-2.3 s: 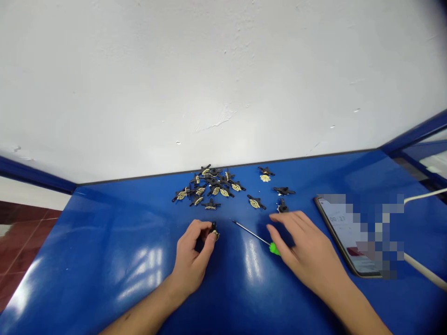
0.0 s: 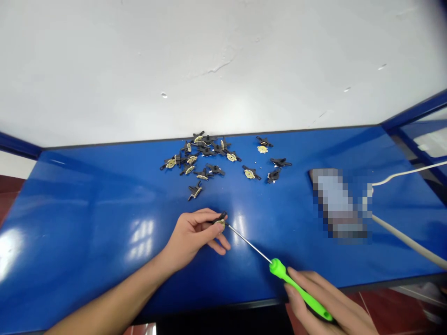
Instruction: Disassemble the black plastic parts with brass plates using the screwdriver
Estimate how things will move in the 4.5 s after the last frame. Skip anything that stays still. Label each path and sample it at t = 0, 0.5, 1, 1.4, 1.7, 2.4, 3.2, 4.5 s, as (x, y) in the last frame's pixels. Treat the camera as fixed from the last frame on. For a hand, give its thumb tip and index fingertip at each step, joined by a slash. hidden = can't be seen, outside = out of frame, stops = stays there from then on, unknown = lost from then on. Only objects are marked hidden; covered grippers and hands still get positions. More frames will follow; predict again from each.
green and black screwdriver: (285, 274) (284, 272) (286, 267) (277, 257) (280, 256) (282, 255) (286, 255) (249, 231)
black plastic part with brass plate: (220, 221) (217, 226) (216, 228) (211, 220) (212, 221) (213, 222) (210, 218) (213, 230)
left hand: (228, 225)/(231, 223) (225, 230)/(231, 222) (223, 232)/(228, 223) (219, 224)/(224, 216) (221, 225)/(226, 216) (221, 224)/(226, 215) (219, 219)/(220, 211) (218, 233)/(223, 219)
right hand: (296, 285)/(284, 271) (300, 279)/(287, 262) (308, 275)/(292, 254) (295, 272)/(284, 256) (294, 263)/(295, 239) (296, 257)/(290, 242) (290, 266)/(292, 257) (219, 223)/(223, 234)

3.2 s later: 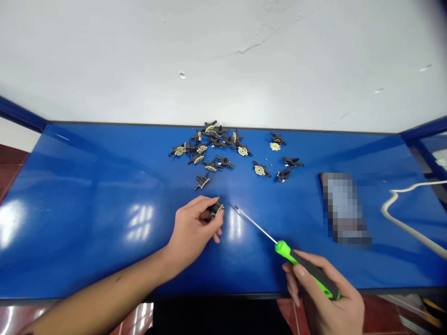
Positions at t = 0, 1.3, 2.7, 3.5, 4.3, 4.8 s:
green and black screwdriver: (288, 254) (255, 227) (254, 257) (262, 267) (279, 262) (285, 257)
black plastic part with brass plate: (216, 209) (219, 222) (209, 199) (211, 208) (212, 208) (215, 209)
left hand: (225, 212)/(226, 204) (224, 225)/(230, 212) (216, 194)/(214, 193) (218, 212)/(219, 197) (217, 216)/(218, 201) (221, 216)/(221, 204)
right hand: (293, 265)/(294, 257) (227, 216)/(228, 227) (253, 264)/(252, 245) (268, 254)/(255, 279) (283, 262)/(304, 251) (302, 264)/(304, 245)

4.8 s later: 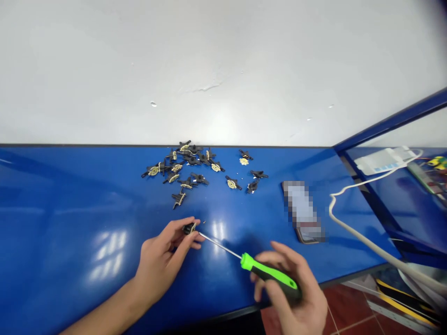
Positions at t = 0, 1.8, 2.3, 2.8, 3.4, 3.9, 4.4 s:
green and black screwdriver: (253, 265) (248, 258) (239, 259) (244, 233) (234, 223) stops
black plastic part with brass plate: (190, 228) hidden hidden (181, 218) (192, 226) (193, 233) (196, 243)
right hand: (268, 269)/(270, 250) (255, 259)/(253, 240) (243, 277)/(245, 256) (248, 242)/(245, 233) (227, 239)/(226, 228) (205, 247)/(197, 255) (206, 255)/(201, 262)

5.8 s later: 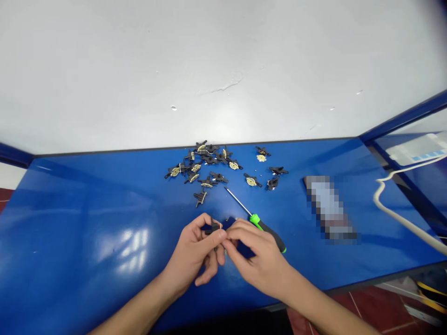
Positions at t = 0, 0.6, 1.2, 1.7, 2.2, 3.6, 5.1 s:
black plastic part with brass plate: (214, 228) (223, 239) (224, 237) (223, 236) (223, 238) (225, 243) (222, 237)
left hand: (226, 227)/(219, 233) (237, 246)/(232, 241) (235, 244)/(235, 238) (234, 248)/(233, 234) (231, 249)/(231, 246) (236, 252)/(236, 237) (239, 244)/(236, 242)
right hand: (226, 241)/(224, 252) (229, 253)/(233, 249) (233, 248)/(230, 250) (235, 237)/(234, 245) (236, 242)/(230, 243) (237, 245)/(235, 249) (240, 246)/(231, 244)

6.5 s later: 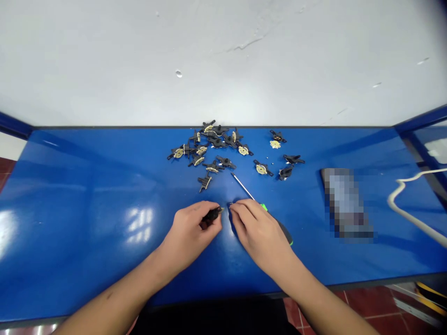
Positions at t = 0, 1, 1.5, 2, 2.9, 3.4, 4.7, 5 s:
black plastic part with brass plate: (211, 216) (207, 208) (206, 210) (210, 216) (204, 211) (209, 220) (237, 224) (223, 224)
loose brass plate: hidden (242, 211) (233, 220) hidden hidden hidden (231, 222) (230, 222)
left hand: (219, 215)/(223, 213) (223, 210)/(222, 213) (220, 211)/(220, 213) (223, 217)/(221, 216) (214, 206)/(213, 209) (214, 208)/(215, 211) (215, 207)/(220, 215) (214, 210)/(217, 215)
right hand: (236, 213)/(228, 209) (245, 215)/(242, 214) (239, 221)/(233, 212) (225, 225)/(219, 227) (226, 222)/(220, 215) (213, 227)/(205, 216) (241, 227)/(240, 223) (222, 227)/(220, 221)

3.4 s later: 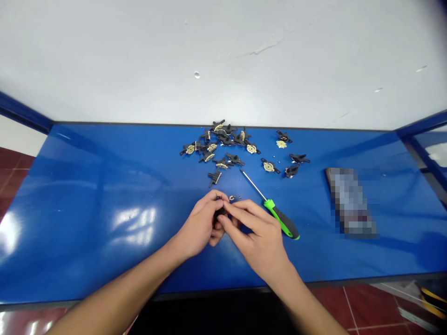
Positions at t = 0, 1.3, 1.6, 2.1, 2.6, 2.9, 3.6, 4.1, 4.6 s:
black plastic part with brass plate: (221, 212) (247, 216) (233, 217) (242, 211) (241, 215) (244, 214) (234, 224) (216, 235) (218, 236)
flat black plastic piece: hidden hidden hidden (219, 209) (216, 208) (214, 208) (210, 207) stops
left hand: (225, 201)/(225, 204) (227, 199)/(230, 208) (225, 202)/(227, 209) (222, 195)/(224, 210) (226, 205)/(219, 212) (228, 207)/(221, 209) (236, 230)/(239, 226) (221, 242)/(217, 232) (224, 242)/(222, 229)
right hand: (225, 218)/(217, 208) (251, 220)/(250, 215) (232, 220)/(230, 214) (244, 215)/(244, 205) (237, 217)/(231, 211) (235, 212)/(229, 206) (241, 220)/(238, 222) (230, 225)/(221, 222) (233, 240)/(228, 240)

